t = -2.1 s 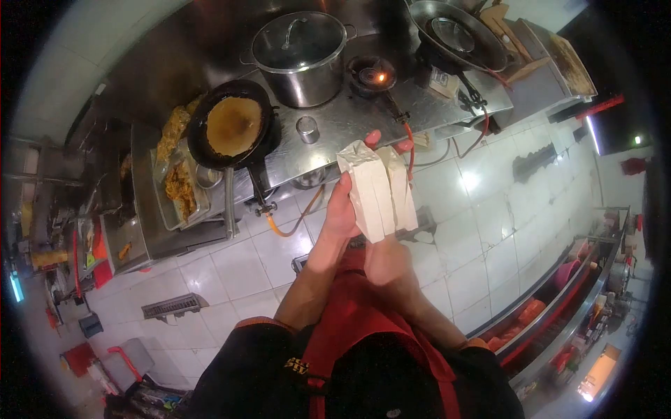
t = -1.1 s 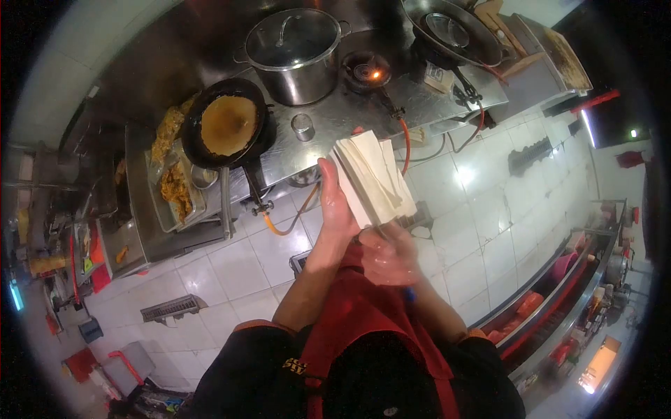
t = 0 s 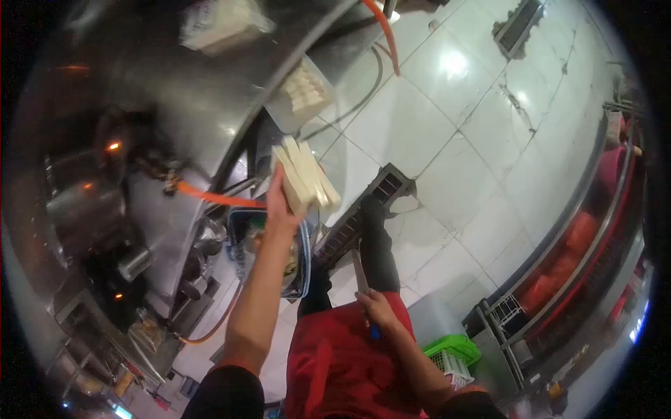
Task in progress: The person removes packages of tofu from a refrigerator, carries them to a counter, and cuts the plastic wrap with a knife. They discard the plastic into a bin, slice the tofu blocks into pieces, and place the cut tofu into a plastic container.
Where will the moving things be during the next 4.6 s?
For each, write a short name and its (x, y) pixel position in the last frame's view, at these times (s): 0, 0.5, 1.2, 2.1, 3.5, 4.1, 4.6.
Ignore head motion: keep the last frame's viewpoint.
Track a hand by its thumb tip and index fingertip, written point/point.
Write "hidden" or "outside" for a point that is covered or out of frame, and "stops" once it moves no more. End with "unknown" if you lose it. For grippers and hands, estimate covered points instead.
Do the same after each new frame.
sliced white tofu strips: (304, 176) (279, 102) (293, 95) (308, 81) (291, 87) (281, 97) (286, 100)
blue-handled knife: (363, 285) (376, 261) (379, 255) (377, 253) stops
left hand: (280, 161)/(300, 152) (270, 84)/(276, 83) (288, 78)/(294, 79) (310, 74)/(299, 72) (303, 94)/(280, 83) (288, 104)/(266, 94) (293, 110)/(275, 92)
right hand: (358, 291)/(361, 299) (374, 266)/(374, 272) (378, 262)/(376, 268) (376, 259)/(374, 266) (377, 259)/(375, 266) stops

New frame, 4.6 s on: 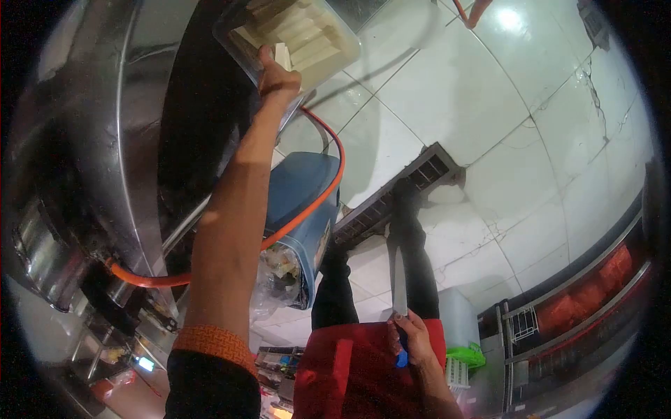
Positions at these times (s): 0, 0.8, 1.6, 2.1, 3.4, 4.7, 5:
blue-handled knife: (401, 302) (405, 306) (452, 369) outside outside outside outside
square white tofu block: hidden (102, 3) hidden (200, 363) (182, 410) outside outside
clear plastic wrapper with blue print: hidden (96, 3) hidden (180, 352) (175, 405) outside outside
left hand: (293, 71)/(262, 45) (336, 152)/(312, 123) unknown
right hand: (397, 312)/(393, 319) (401, 316)/(398, 323) (444, 373)/(440, 374) outside outside outside outside

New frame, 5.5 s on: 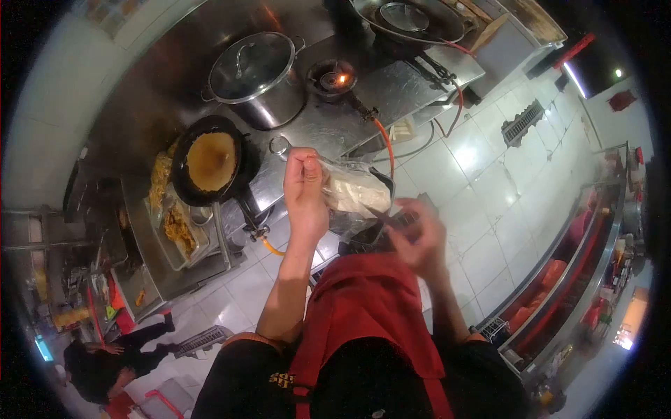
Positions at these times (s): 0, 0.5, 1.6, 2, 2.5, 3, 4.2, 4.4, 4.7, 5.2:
blue-handled knife: (386, 220) (383, 155) (430, 161) (413, 193) (397, 193) (414, 172) (416, 188) (425, 186) (427, 180) (418, 179)
square white tofu block: (358, 193) (348, 194) (365, 205) (362, 187) (352, 171) (349, 181) (367, 182) (370, 182) (378, 178) (392, 193)
clear plastic wrapper with blue print: (350, 182) (343, 184) (361, 196) (352, 182) (341, 171) (344, 174) (364, 177) (365, 178) (377, 176) (381, 191)
left hand: (307, 155)/(317, 160) (318, 154)/(324, 161) (338, 176)/(368, 175) (326, 175)/(353, 160) (315, 169)/(342, 148) (313, 175)/(342, 156) (369, 191)/(329, 157) (387, 221)/(339, 175) (370, 221)/(356, 223) (348, 184)/(339, 184)
right hand: (396, 228)/(403, 208) (358, 176)/(355, 172) (384, 192)/(386, 191) (404, 199)/(405, 190) (363, 208)/(381, 196) (375, 195)/(392, 170) (386, 195)/(385, 181) (393, 194)/(395, 173) (405, 183)/(396, 169) (414, 194)/(394, 184)

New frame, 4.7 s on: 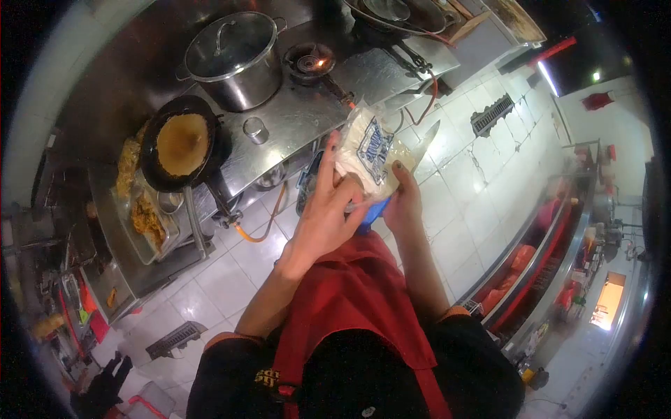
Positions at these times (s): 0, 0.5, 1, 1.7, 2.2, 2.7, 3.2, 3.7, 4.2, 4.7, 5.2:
blue-handled knife: (417, 157) (404, 158) (416, 180) (385, 158) (348, 171) (335, 179) (336, 178) (341, 206) (347, 198) (396, 127) (392, 154)
square white tofu block: (368, 155) (378, 171) (395, 204) (346, 172) (317, 166) (319, 166) (323, 166) (327, 163) (326, 163) (330, 169) (345, 181)
clear plastic wrapper with blue print: (370, 152) (372, 167) (343, 176) hidden hidden hidden hidden hidden hidden hidden hidden
left hand: (365, 196)/(352, 198) (346, 156)/(337, 156) (314, 152)/(311, 154) (303, 167)/(335, 156) (275, 158)/(309, 142) (269, 155)/(308, 140) (268, 151)/(314, 136) (279, 151)/(315, 138) (295, 162)/(313, 144) (309, 174)/(321, 148) (301, 162)/(334, 159)
right hand: (397, 159)/(385, 147) (401, 172)/(380, 162) (414, 193)/(398, 189) (362, 171)/(360, 165) (367, 200)/(366, 181) (351, 210)/(356, 200) (345, 207)/(352, 204) (340, 204)/(347, 193) (353, 216)/(360, 210) (368, 175)/(377, 142) (379, 171)/(374, 164)

